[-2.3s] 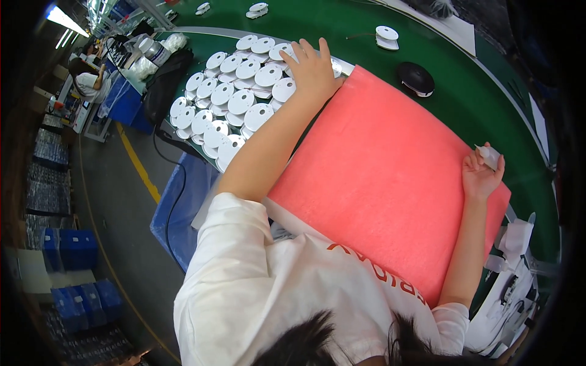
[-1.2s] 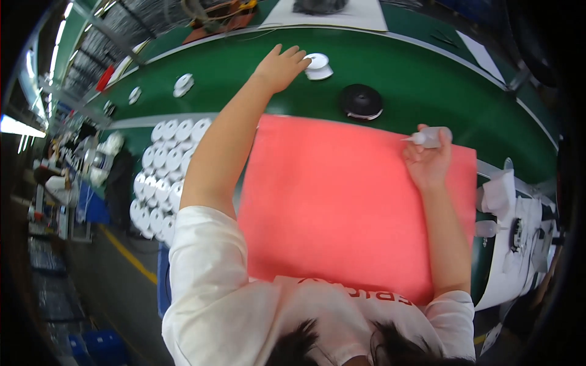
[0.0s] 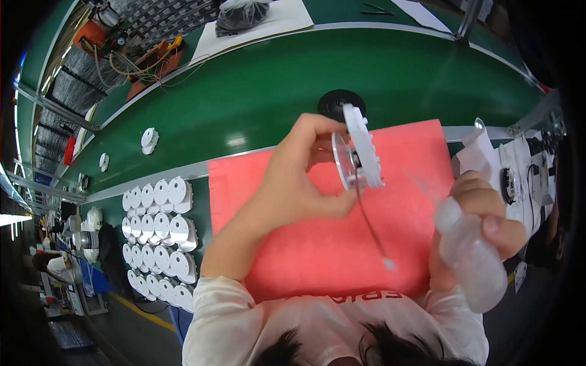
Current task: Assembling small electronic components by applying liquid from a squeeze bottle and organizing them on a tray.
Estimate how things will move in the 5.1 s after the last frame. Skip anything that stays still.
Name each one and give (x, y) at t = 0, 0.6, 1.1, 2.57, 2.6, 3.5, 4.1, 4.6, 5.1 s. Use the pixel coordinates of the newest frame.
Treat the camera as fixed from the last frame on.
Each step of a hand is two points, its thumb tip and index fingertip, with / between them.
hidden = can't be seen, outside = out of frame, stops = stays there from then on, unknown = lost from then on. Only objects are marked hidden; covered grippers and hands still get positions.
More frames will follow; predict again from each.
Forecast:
translucent squeeze bottle: (469, 256) (439, 242) (435, 242) (414, 263) (414, 263) (445, 231) (387, 125) (375, 124) (375, 122)
white plastic component with wire: (357, 151) (357, 162) (360, 165) (346, 159) (344, 159) (319, 121) (315, 92) stops
white plastic component with wire: (149, 140) (149, 140) (149, 140) (149, 140) (149, 140) (149, 140) (149, 140) (223, 110) (217, 89)
left hand: (357, 187)/(342, 128) (359, 198)/(340, 142) (363, 203)/(341, 145) (300, 120)/(365, 165) (299, 119)/(364, 165) (279, 97)/(335, 122) (274, 88)/(257, 85) (229, 106)/(219, 117) (223, 89)/(225, 94)
right hand: (440, 286)/(498, 215) (413, 244)/(446, 214) (400, 252)/(442, 218) (383, 268)/(430, 257) (383, 268)/(429, 258) (390, 245)/(425, 195) (394, 112)/(376, 118) (376, 115)/(361, 120) (375, 111)/(362, 117)

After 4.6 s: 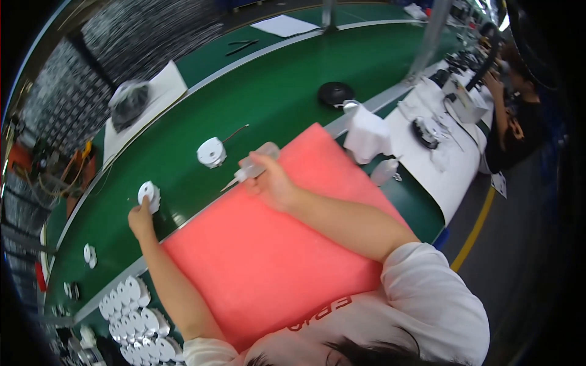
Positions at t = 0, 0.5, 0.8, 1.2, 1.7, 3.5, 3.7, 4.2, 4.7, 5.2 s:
translucent squeeze bottle: (257, 162) (255, 160) (254, 160) (259, 159) (280, 151) (279, 296) (285, 296) (275, 300) (278, 307) (277, 301)
white plastic component with wire: (148, 196) (142, 177) (147, 170) (145, 168) (63, 299) (207, 249) (203, 250) (183, 256) (154, 272) (153, 276)
left hand: (145, 196)/(143, 208) (132, 185)/(136, 189) (134, 180)/(138, 181) (123, 177)/(134, 172) (153, 181)/(137, 172) (239, 267)/(196, 242) (237, 268)/(193, 239) (221, 261)/(185, 229) (174, 235)/(187, 226) (162, 227)/(206, 220)
right hand: (253, 153)/(244, 164) (250, 151)/(244, 161) (249, 151)/(243, 162) (252, 152)/(243, 160) (276, 146)/(264, 138) (277, 320)/(260, 286) (280, 313)/(259, 284) (273, 309)/(250, 303) (276, 312)/(261, 317) (272, 297)/(260, 305)

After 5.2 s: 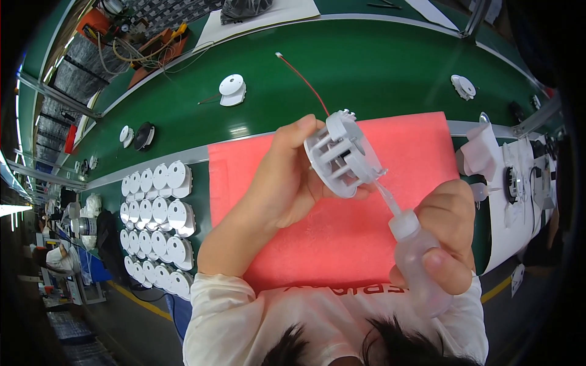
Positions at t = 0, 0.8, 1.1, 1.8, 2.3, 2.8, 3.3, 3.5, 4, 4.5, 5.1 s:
translucent squeeze bottle: (419, 261) (416, 262) (419, 153) (379, 120) (385, 116) stops
white plastic component with wire: (343, 154) (309, 144) (303, 82) (325, 98) stops
white plastic component with wire: (233, 90) (233, 90) (259, 83) (282, 78) (224, 141) (208, 171) (205, 166) (201, 160) (205, 164) (206, 166) (202, 172)
left hand: (306, 107)/(355, 131) (270, 103)/(346, 125) (305, 74)/(295, 71) (282, 75)/(277, 89) (221, 145)/(221, 155) (204, 176)/(208, 177) (207, 175)/(192, 172) (216, 169)/(202, 161) (221, 174)/(201, 175) (224, 177)/(196, 177) (221, 181)/(195, 181)
right hand: (392, 255)/(426, 259) (382, 266)/(423, 258) (416, 152)/(402, 128) (387, 106)/(369, 112) (397, 100)/(377, 106) stops

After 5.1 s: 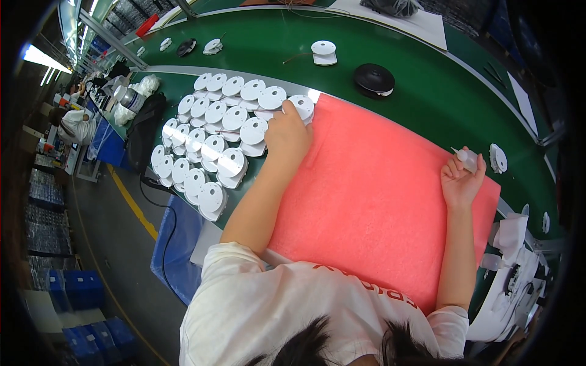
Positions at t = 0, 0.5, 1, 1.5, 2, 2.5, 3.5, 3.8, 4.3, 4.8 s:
translucent squeeze bottle: (467, 159) (467, 160) (467, 160) (466, 160) (466, 161) (467, 162) (494, 178) (500, 244) (485, 245) (479, 243)
white plastic component with wire: (300, 109) (299, 103) (295, 101) (292, 101) stops
white plastic component with wire: (323, 52) (323, 52) (323, 52) (323, 52) (385, 70) (390, 60) (423, 81) (472, 138) (469, 160) (465, 164)
left hand: (310, 127)/(288, 113) (307, 120)/(291, 107) (305, 116)/(285, 104) (301, 116)/(282, 100) (378, 77)/(376, 79) (368, 56)/(373, 61) (401, 71)/(398, 75) (431, 153)/(428, 132) (426, 199)/(456, 169) (426, 201)/(457, 172)
right hand: (479, 154)/(465, 148) (479, 154)/(465, 148) (479, 154)/(465, 148) (478, 154)/(464, 148) (478, 155)/(463, 149) (476, 157)/(462, 151) (500, 174)/(491, 160) (471, 257)/(507, 223) (450, 255)/(495, 222) (442, 253)/(489, 222)

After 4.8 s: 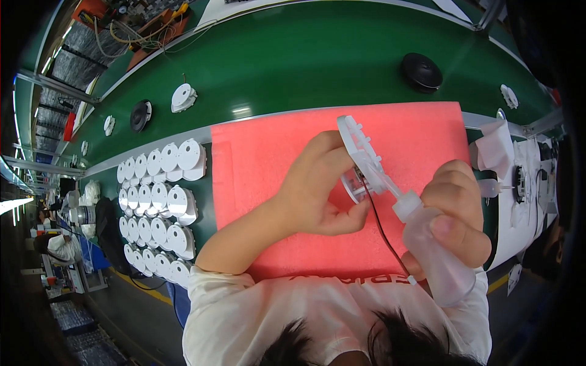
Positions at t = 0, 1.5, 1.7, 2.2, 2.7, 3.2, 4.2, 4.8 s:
translucent squeeze bottle: (436, 250) (426, 257) (425, 258) (427, 259) (431, 124) (395, 111) (395, 107) (397, 104)
white plastic component with wire: (360, 160) (335, 167) (334, 168) (311, 164) (330, 72) (367, 104) stops
white plastic component with wire: (183, 97) (183, 97) (183, 97) (183, 97) (183, 97) (274, 71) (195, 216) (198, 215)
left hand: (360, 193)/(374, 151) (305, 131)/(357, 143) (304, 131)/(357, 144) (273, 125)/(344, 131) (347, 86)/(322, 62) (268, 63)/(254, 60) (199, 230)/(204, 207) (203, 228)/(211, 207)
right hand: (388, 271)/(439, 226) (382, 260)/(431, 243) (386, 272)/(433, 248) (389, 257)/(434, 249) (448, 110)/(416, 104) (405, 96)/(383, 102) (404, 92)/(384, 96) (405, 91)/(385, 94)

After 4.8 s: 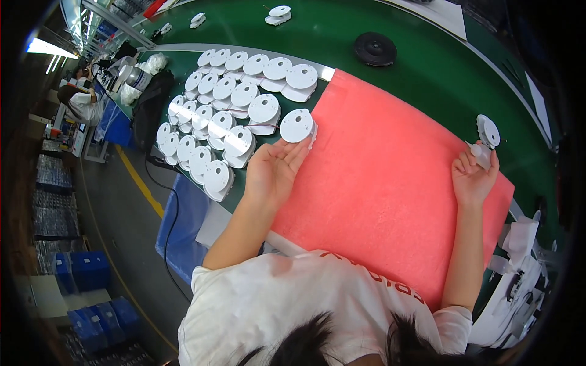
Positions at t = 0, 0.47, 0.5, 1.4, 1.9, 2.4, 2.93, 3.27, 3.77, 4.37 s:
white plastic component with wire: (298, 127) (290, 120) (289, 119) (284, 114) stops
white plastic component with wire: (278, 15) (278, 15) (278, 15) (278, 15) (278, 15) (278, 15) (278, 15) (278, 15) (374, 37) (379, 45)
left hand: (280, 145)/(294, 133) (270, 135)/(281, 125) (270, 135)/(280, 124) (271, 129)/(279, 116) (274, 134)/(269, 117) (277, 152)/(265, 130) (285, 141)/(270, 125) (286, 141)/(273, 137) (358, 35)/(354, 39) (368, 47)/(360, 41)

